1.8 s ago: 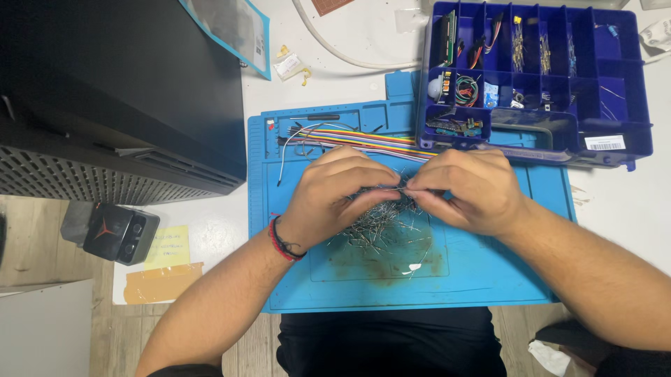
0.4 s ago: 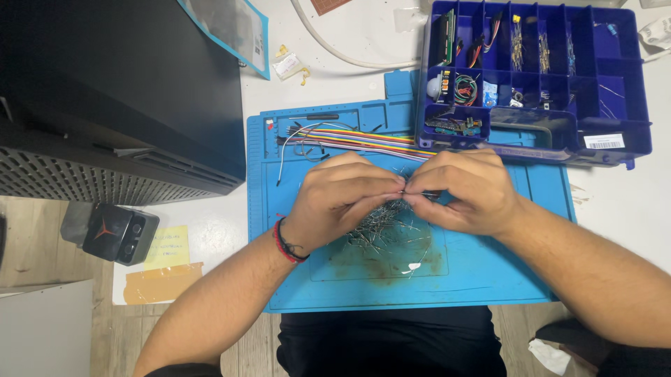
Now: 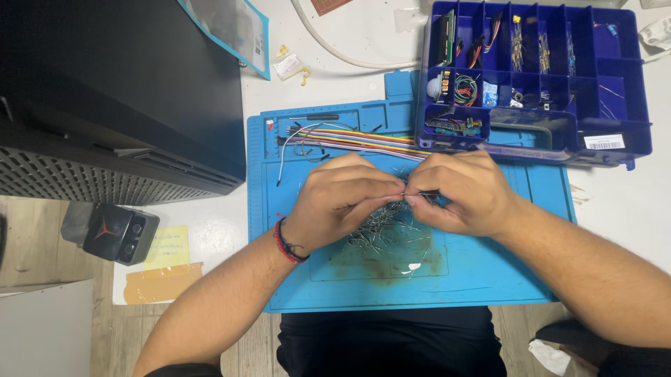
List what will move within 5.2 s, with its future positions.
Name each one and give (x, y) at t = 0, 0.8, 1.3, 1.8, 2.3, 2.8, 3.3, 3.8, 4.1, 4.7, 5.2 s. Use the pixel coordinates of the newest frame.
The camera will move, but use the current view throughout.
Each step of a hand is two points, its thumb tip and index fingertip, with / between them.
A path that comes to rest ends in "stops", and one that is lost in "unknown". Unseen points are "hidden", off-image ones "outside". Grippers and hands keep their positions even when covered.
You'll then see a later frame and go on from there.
left hand: (395, 193)/(406, 192) (393, 196)/(405, 197) (394, 191)/(402, 191) (397, 188)/(402, 178) (389, 182)/(396, 183) (367, 155)/(366, 156) (369, 157)/(368, 156) (365, 159)/(383, 147) (370, 192)/(379, 178) (375, 180)/(376, 178) (384, 185)/(385, 176)
right hand: (403, 192)/(408, 196) (404, 190)/(409, 192) (408, 184)/(411, 187) (409, 176)/(409, 181) (411, 179)/(413, 182) (479, 107)/(478, 121) (577, 42)/(580, 37) (504, 119)/(469, 96) (433, 174)/(407, 169) (398, 193)/(398, 175) (404, 177)/(407, 179)

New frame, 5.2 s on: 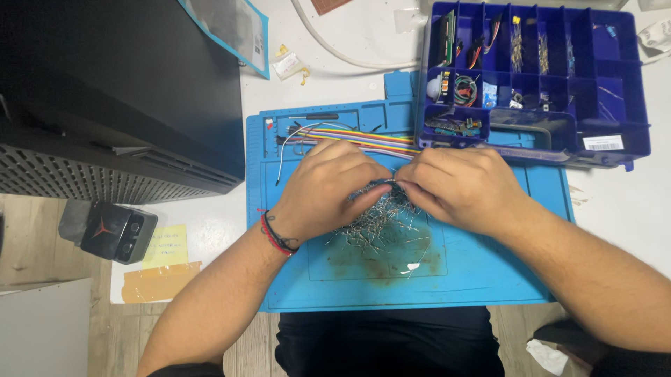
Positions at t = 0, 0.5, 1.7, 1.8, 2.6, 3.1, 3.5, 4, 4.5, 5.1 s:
small resistor with wire leads: (392, 181) (395, 182) (395, 187) (396, 189) (399, 182) (396, 185) (398, 184) (400, 186) (399, 168) (399, 173)
left hand: (384, 185)/(385, 176) (381, 180)/(384, 175) (388, 182)/(400, 183) (390, 185)/(401, 188) (392, 183)/(393, 176) (389, 182)/(394, 183) (392, 185)/(395, 182) (392, 186)/(396, 185) (382, 170)/(390, 165) (388, 179)/(397, 170)
right hand: (404, 177)/(407, 180) (404, 183)/(405, 185) (403, 184)/(402, 191) (403, 188)/(402, 195) (406, 181)/(406, 183) (401, 183)/(403, 187) (404, 179)/(405, 185) (404, 179)/(405, 185) (409, 166)/(407, 167) (407, 167)/(407, 165)

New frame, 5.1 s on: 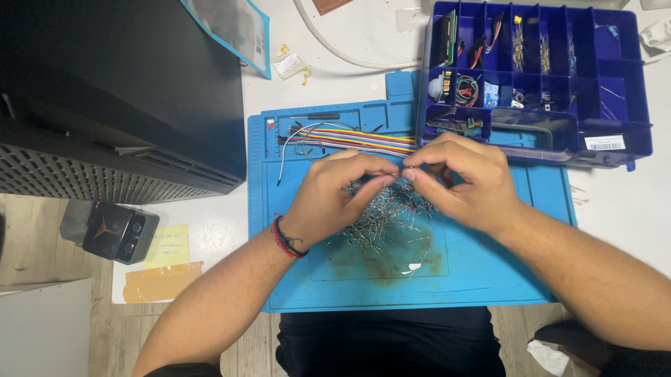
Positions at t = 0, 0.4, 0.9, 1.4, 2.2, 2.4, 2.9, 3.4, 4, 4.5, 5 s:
left hand: (389, 178)/(398, 170) (391, 186)/(401, 176) (392, 188)/(398, 184) (397, 190)/(403, 184) (397, 188)/(396, 180) (397, 188)/(396, 176) (393, 187)/(389, 180) (393, 183)/(399, 181) (392, 186)/(397, 179) (364, 152)/(370, 133) (370, 155)/(375, 141)
right hand: (408, 167)/(408, 164) (401, 175)/(402, 177) (401, 179)/(399, 179) (405, 178)/(400, 181) (406, 184)/(397, 151) (406, 183)/(396, 153) (393, 200)/(389, 149) (390, 194)/(389, 146) (393, 191)/(391, 148) (484, 87)/(543, 22) (523, 63)/outside

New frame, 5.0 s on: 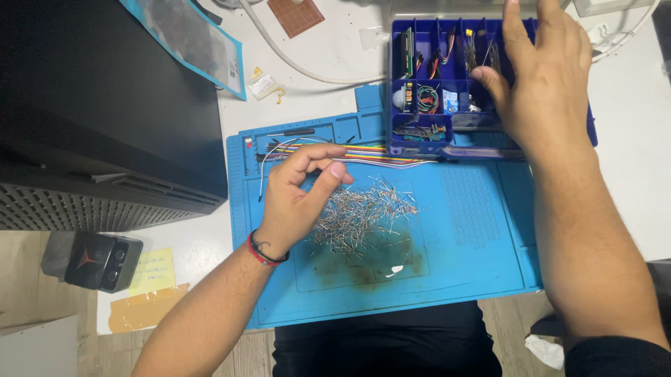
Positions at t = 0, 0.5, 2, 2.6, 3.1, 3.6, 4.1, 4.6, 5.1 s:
tangled pile of resistors: (359, 214) (359, 214) (334, 222) (353, 227) (348, 222) (352, 225) (345, 225) (354, 224) (362, 219)
left hand: (341, 166)/(344, 153) (328, 160)/(327, 146) (332, 257)/(289, 190) (362, 260)/(331, 203) (330, 240)/(320, 216) (332, 241)/(320, 214) (336, 249)/(324, 214) (349, 229)/(348, 221) (374, 192)/(372, 175)
right hand: (476, 72)/(508, 1) (485, 60)/(553, 61) (348, 232)/(343, 206) (357, 253)/(333, 181) (353, 227)/(333, 190) (360, 207)/(344, 208) (352, 238)/(354, 221) (361, 217)/(364, 214) (375, 175)/(382, 176)

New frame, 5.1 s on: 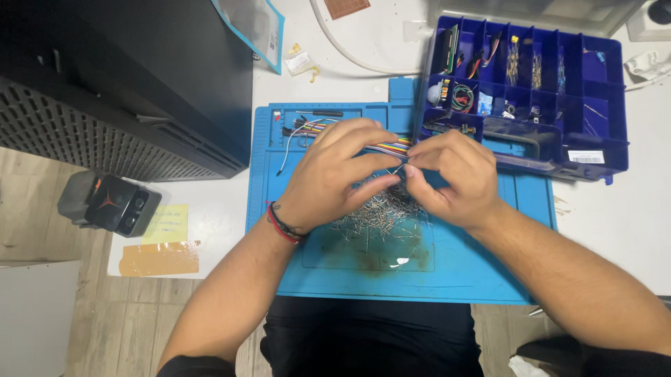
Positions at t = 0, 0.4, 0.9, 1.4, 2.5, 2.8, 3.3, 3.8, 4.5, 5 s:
small resistor with wire leads: (403, 164) (400, 168) (393, 170) stops
left hand: (398, 180)/(400, 163) (391, 173)/(397, 168) (383, 169)/(391, 167) (386, 172)/(391, 167) (383, 170)/(383, 166) (384, 169)/(383, 168) (387, 172)/(390, 169) (389, 174)/(389, 169) (384, 171)/(386, 158) (384, 172)/(389, 167)
right hand: (403, 163)/(409, 166) (397, 166)/(406, 166) (397, 163)/(397, 166) (395, 169)/(394, 169) (397, 168)/(401, 169) (392, 167)/(391, 168) (391, 177)/(395, 177) (393, 167)/(393, 169) (396, 164)/(391, 163) (393, 173)/(397, 171)

